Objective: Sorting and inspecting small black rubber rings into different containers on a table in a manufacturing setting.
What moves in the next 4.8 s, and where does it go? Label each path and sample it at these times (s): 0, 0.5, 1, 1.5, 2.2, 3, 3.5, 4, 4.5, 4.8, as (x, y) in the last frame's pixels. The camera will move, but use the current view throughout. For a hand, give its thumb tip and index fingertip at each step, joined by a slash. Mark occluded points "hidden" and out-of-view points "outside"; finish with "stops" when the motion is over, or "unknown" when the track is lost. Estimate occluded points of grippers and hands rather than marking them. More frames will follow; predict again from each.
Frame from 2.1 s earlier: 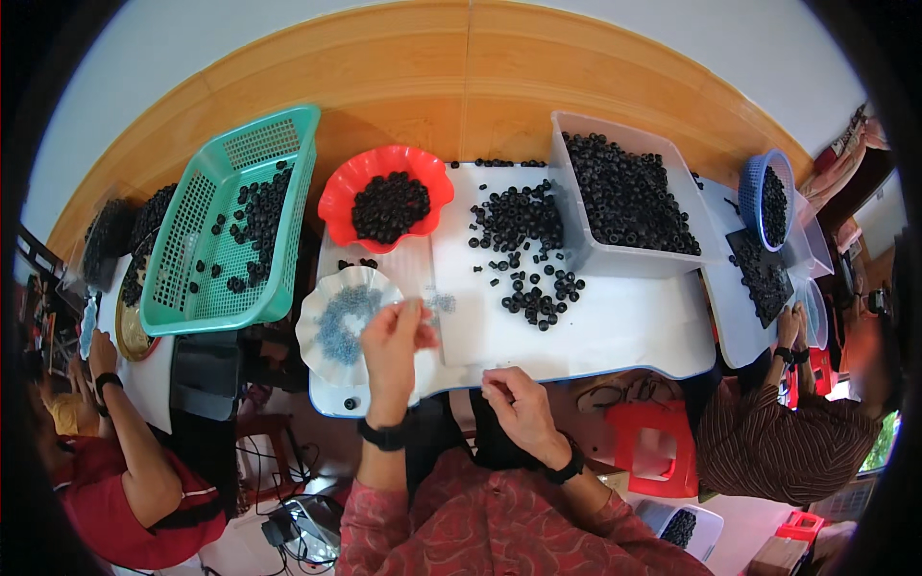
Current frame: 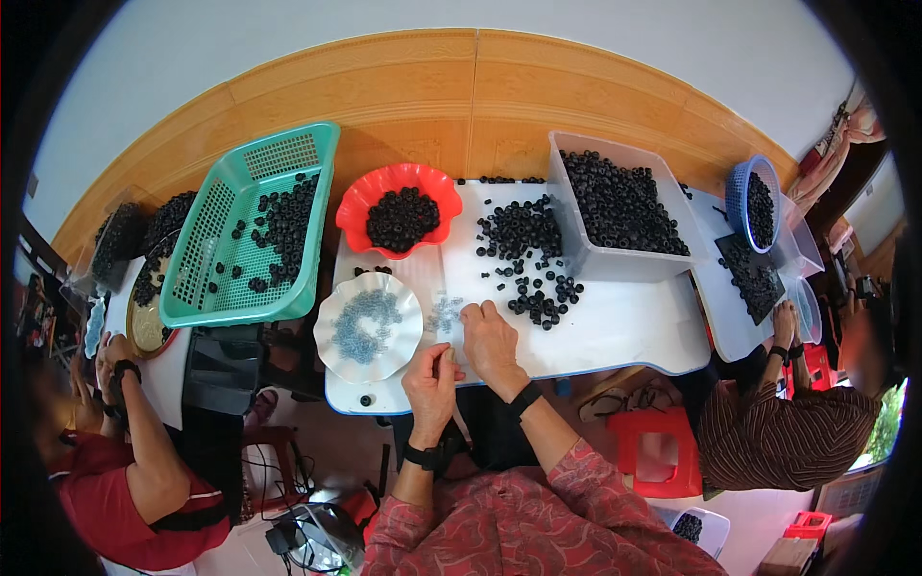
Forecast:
black plastic ring cap: hidden hidden hidden hidden hidden hidden (509, 320) (493, 349) (500, 358) (501, 359)
left hand: (449, 353)/(449, 348) (449, 354)/(449, 347) (449, 353)/(448, 347) (448, 354)/(447, 348) (449, 354)/(449, 347) (516, 323)/(513, 310) (513, 330)/(510, 311) (491, 357)/(492, 338) (488, 361)/(495, 347) (490, 362)/(498, 350)
right hand: (465, 319)/(466, 315) (466, 324)/(470, 320) (466, 323)/(468, 317) (470, 326)/(472, 314) (474, 335)/(476, 330) (535, 345)/(533, 347) (539, 345)/(537, 345) (531, 352)/(528, 348) (522, 357)/(520, 352) (520, 358)/(517, 354)

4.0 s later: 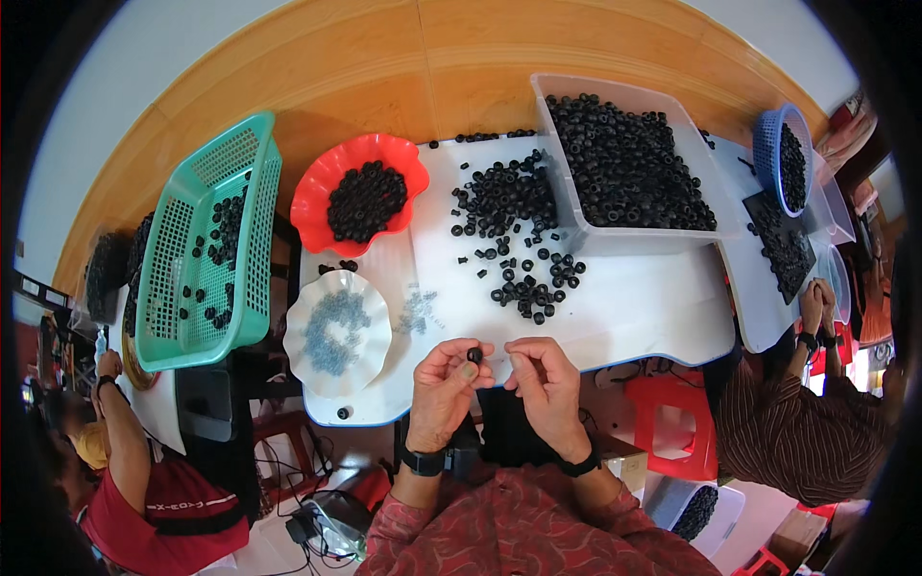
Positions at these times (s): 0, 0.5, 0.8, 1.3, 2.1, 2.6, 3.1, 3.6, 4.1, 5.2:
black plastic ring cap: (474, 354) (484, 363) (485, 364) (488, 371) (493, 376) (483, 366) stops
small black plastic plug: hidden hidden hidden hidden hidden hidden (524, 314) (520, 315) (517, 315) (544, 324)
left hand: (471, 365)/(473, 341) (470, 367)/(478, 350) (473, 368)/(482, 352) (480, 374)/(488, 359) (486, 378)/(495, 366) (472, 368)/(484, 355) stops
right hand: (519, 357)/(515, 351) (506, 366)/(503, 360) (504, 367)/(501, 362) (504, 371)/(505, 366) (504, 372)/(507, 371) (533, 334)/(535, 329) (528, 322)/(534, 315) (523, 325)/(531, 315) (519, 326)/(529, 317) (548, 331)/(551, 322)

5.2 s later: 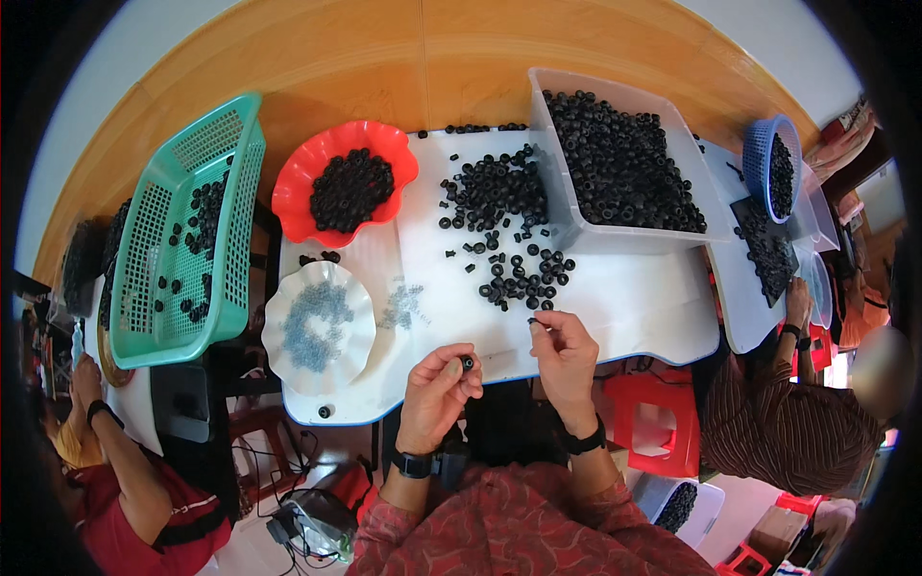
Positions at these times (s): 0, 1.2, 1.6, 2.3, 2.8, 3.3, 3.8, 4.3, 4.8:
small black plastic plug: (532, 321) (483, 366) (481, 368) (480, 367) (483, 371) (483, 375) hidden hidden hidden
left hand: (454, 364)/(469, 349) (456, 372)/(471, 358) (455, 370)/(470, 356) (456, 370)/(471, 353) (458, 372)/(471, 352) (462, 375)/(472, 360) stops
right hand: (537, 328)/(539, 319) (489, 371)/(485, 361) (488, 373)/(483, 364) (488, 371)/(484, 361) (489, 373)/(486, 362) (490, 377)/(487, 365) stops

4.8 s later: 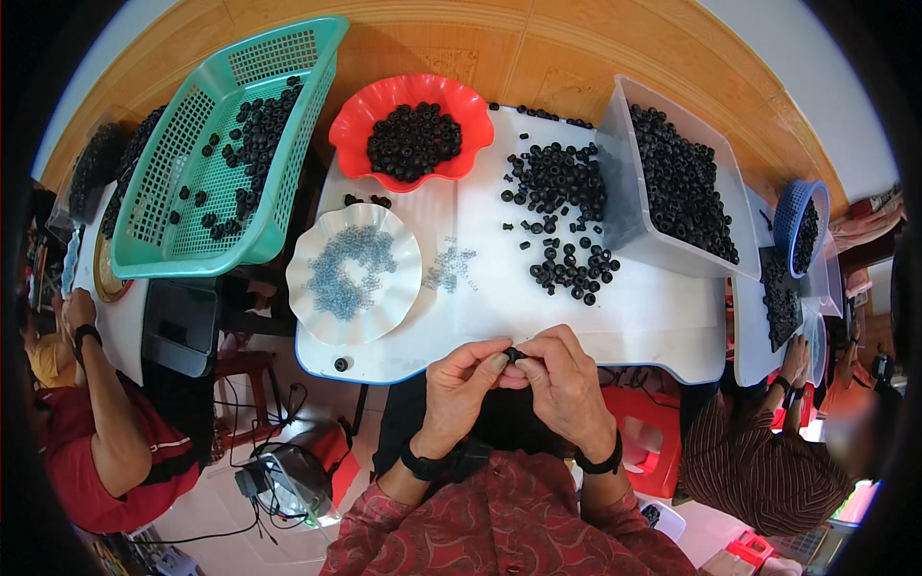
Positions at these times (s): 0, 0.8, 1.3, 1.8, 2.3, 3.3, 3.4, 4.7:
left hand: (498, 356)/(509, 340) (507, 358)/(510, 346) (507, 360)/(511, 343) (512, 359)/(512, 340) (513, 362)/(511, 339) (491, 376)/(505, 340) (490, 375)/(504, 340) (496, 363)/(522, 348)
right hand: (526, 360)/(529, 348) (519, 366)/(521, 355) (520, 367)/(522, 354) (522, 364)/(521, 352) (519, 368)/(519, 351) (485, 386)/(514, 333) (489, 385)/(516, 334) (516, 370)/(515, 349)

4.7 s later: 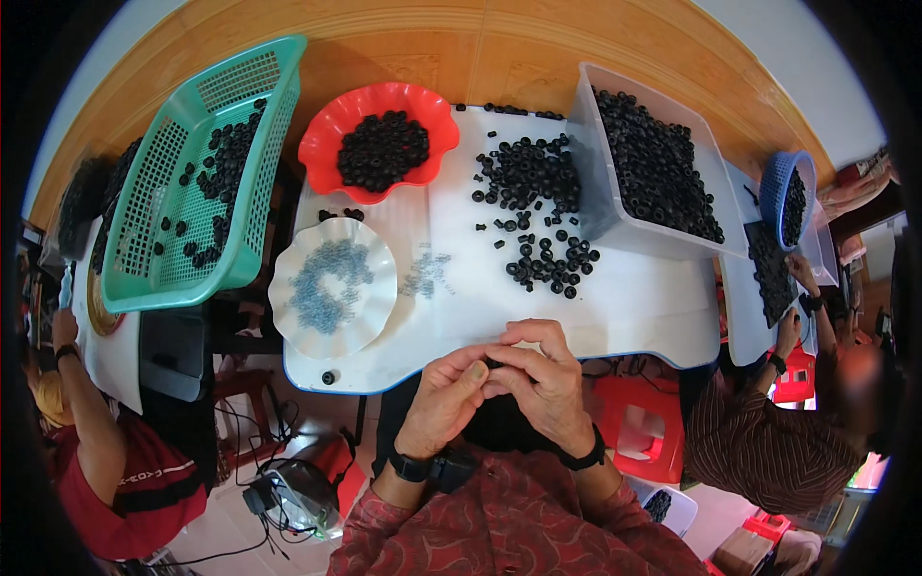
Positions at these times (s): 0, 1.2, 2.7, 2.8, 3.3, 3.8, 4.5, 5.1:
left hand: (478, 365)/(503, 348) (477, 373)/(484, 346) (485, 378)/(477, 344) (485, 379)/(478, 345) (483, 376)/(491, 349) (396, 184)/(399, 178) (487, 242)/(491, 235) (485, 233)/(495, 225)
right hand: (500, 370)/(496, 350) (457, 380)/(473, 336) (490, 372)/(488, 353) (491, 373)/(490, 356) (506, 372)/(499, 366) (497, 376)/(498, 374) (504, 372)/(505, 369) (514, 383)/(513, 376)

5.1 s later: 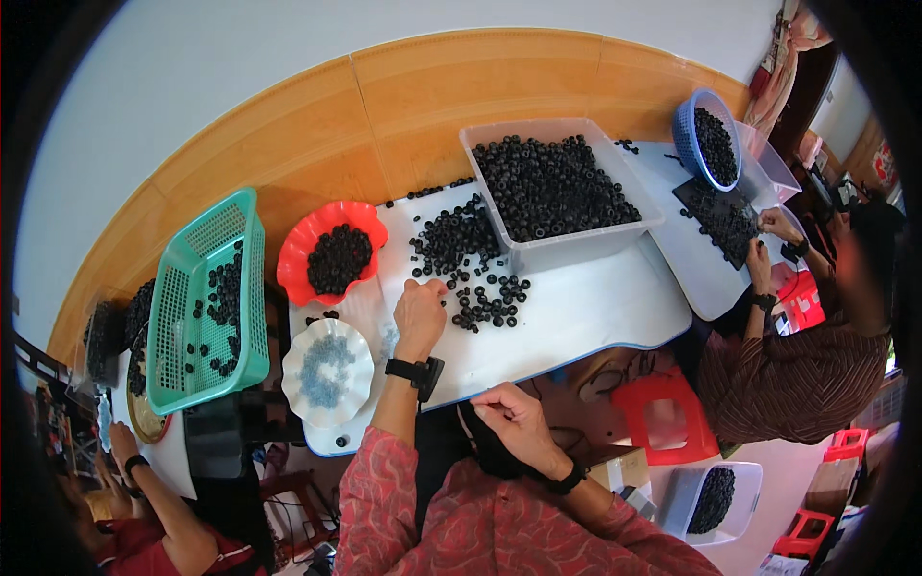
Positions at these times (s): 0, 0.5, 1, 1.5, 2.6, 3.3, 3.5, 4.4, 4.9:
black plastic ring cap: hidden hidden hidden hidden (495, 322) (495, 322) (489, 329) (459, 365) (443, 379)
small metal spring: hidden hidden hidden hidden hidden hidden hidden (503, 353) (463, 376)
left hand: (434, 299)/(440, 290) (439, 302)/(435, 295) (436, 302)/(435, 297) (435, 306)/(435, 302) (447, 347)/(447, 343) (482, 343)/(481, 331) (497, 337)/(498, 321) (457, 377)/(459, 356) (438, 390)/(440, 371)
right hand: (481, 409)/(478, 403) outside outside outside (470, 380)/(466, 365) (505, 356)/(504, 353) (517, 352)/(515, 350) (509, 355)/(508, 352) (478, 377)/(476, 370)

